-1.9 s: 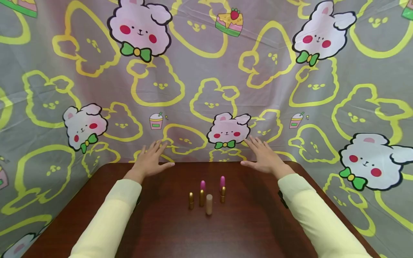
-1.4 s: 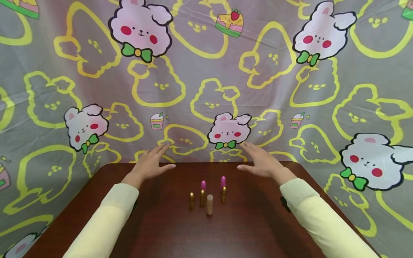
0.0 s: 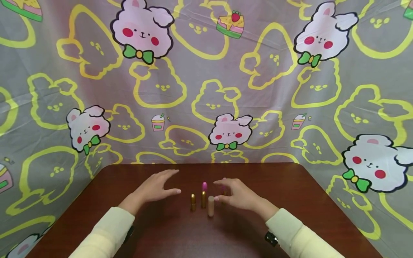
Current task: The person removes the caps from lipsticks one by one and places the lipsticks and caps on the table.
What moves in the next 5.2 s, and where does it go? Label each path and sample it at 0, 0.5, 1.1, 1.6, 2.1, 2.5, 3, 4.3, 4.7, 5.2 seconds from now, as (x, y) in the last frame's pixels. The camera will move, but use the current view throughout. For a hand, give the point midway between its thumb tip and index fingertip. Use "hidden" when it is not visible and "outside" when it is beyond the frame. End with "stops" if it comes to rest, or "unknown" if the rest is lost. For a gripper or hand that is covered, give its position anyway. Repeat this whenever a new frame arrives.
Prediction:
beige lipstick body: (211, 212) (211, 212) (211, 213) (212, 212) (213, 197) (212, 184) (211, 174) (209, 164) stops
beige lipstick cap: (211, 201) (211, 201) (211, 201) (212, 201) (217, 186) (220, 174) (222, 167) (221, 162) stops
left hand: (179, 181) (182, 187) (186, 185) (191, 184) (195, 181) (198, 174) (201, 169) (208, 165) (209, 163) (210, 162)
right hand: (213, 193) (211, 200) (209, 205) (211, 203) (215, 190) (219, 176) (223, 167) (224, 161) stops

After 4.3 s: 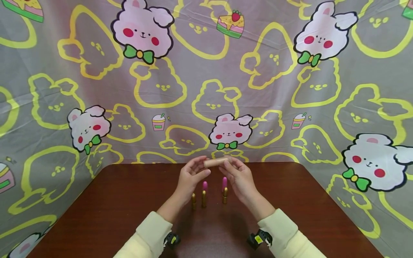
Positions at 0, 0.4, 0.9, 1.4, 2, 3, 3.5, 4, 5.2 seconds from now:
beige lipstick body: (209, 163) (209, 162) (208, 161) (208, 162) (206, 163) (205, 164) (207, 162) (182, 157) (163, 157)
beige lipstick cap: (221, 161) (221, 160) (221, 160) (221, 161) (219, 163) (218, 163) (219, 161) (254, 151) (259, 153)
left hand: (208, 164) (210, 162) (210, 162) (210, 163) (209, 164) (207, 165) (208, 163) (179, 159) (161, 158)
right hand: (224, 160) (225, 159) (224, 159) (224, 161) (223, 163) (221, 163) (222, 160) (255, 148) (263, 151)

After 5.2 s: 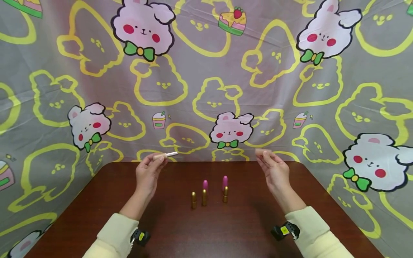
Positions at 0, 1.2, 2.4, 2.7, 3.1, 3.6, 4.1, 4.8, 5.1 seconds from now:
beige lipstick body: (164, 156) (144, 161) (122, 173) (119, 176) (111, 180) (103, 186) (103, 189) stops
beige lipstick cap: (260, 152) (276, 161) (287, 173) (290, 177) (294, 182) (296, 188) stops
left hand: (161, 156) (145, 163) (123, 175) (119, 179) (110, 183) (103, 189) (101, 190) stops
right hand: (264, 151) (279, 159) (291, 172) (292, 176) (296, 183) (298, 187) (298, 190) (298, 190) (300, 179)

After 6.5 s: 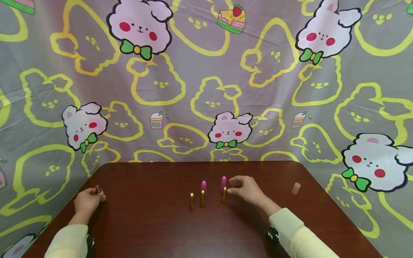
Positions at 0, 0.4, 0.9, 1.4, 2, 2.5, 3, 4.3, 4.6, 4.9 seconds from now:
gold lipstick body: (224, 199) (224, 199) (224, 199) (224, 195) (229, 184) (228, 172) (227, 163) (220, 152) (218, 152) (216, 153)
gold lipstick cap: (225, 190) (225, 190) (224, 190) (226, 185) (233, 176) (236, 166) (237, 158) (232, 152) (230, 152) (228, 152)
left hand: (98, 195) (98, 195) (98, 195) (98, 193) (99, 183) (106, 169) (124, 161) (175, 159) (186, 159) (194, 159)
right hand: (228, 187) (223, 192) (222, 192) (224, 188) (231, 178) (235, 168) (236, 159) (232, 152) (229, 152) (228, 152)

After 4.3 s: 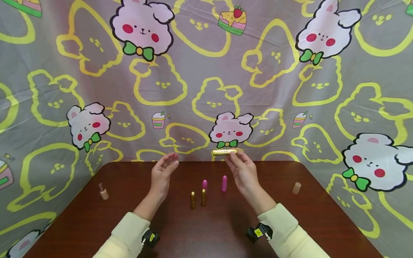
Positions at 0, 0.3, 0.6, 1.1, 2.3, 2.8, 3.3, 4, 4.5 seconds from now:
gold lipstick body: (221, 152) (219, 152) (217, 152) (215, 152) (211, 157) (210, 158) (187, 153) (171, 157) (163, 159)
gold lipstick cap: (232, 151) (231, 151) (229, 151) (226, 152) (223, 155) (222, 157) (240, 153) (248, 154) (258, 156)
left hand: (176, 158) (187, 158) (195, 158) (207, 156) (212, 157) (210, 159) (186, 155) (170, 158) (162, 159)
right hand: (232, 152) (230, 151) (228, 151) (226, 152) (222, 155) (221, 157) (241, 153) (247, 153) (259, 156)

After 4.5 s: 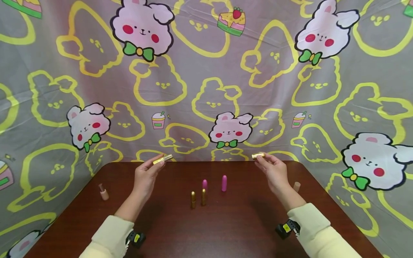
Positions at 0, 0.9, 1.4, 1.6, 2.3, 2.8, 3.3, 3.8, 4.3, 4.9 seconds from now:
gold lipstick body: (163, 159) (146, 163) (136, 169) (133, 169) (129, 172) (125, 177) (122, 179) (121, 181) (120, 183) (119, 184)
gold lipstick cap: (258, 156) (275, 163) (277, 169) (278, 171) (279, 178) (280, 181) stops
left hand: (162, 158) (146, 164) (136, 169) (134, 170) (128, 172) (124, 177) (122, 182) (120, 184) (119, 188) (117, 188)
right hand: (258, 155) (275, 162) (277, 171) (277, 173) (278, 182) (279, 186) (281, 188) stops

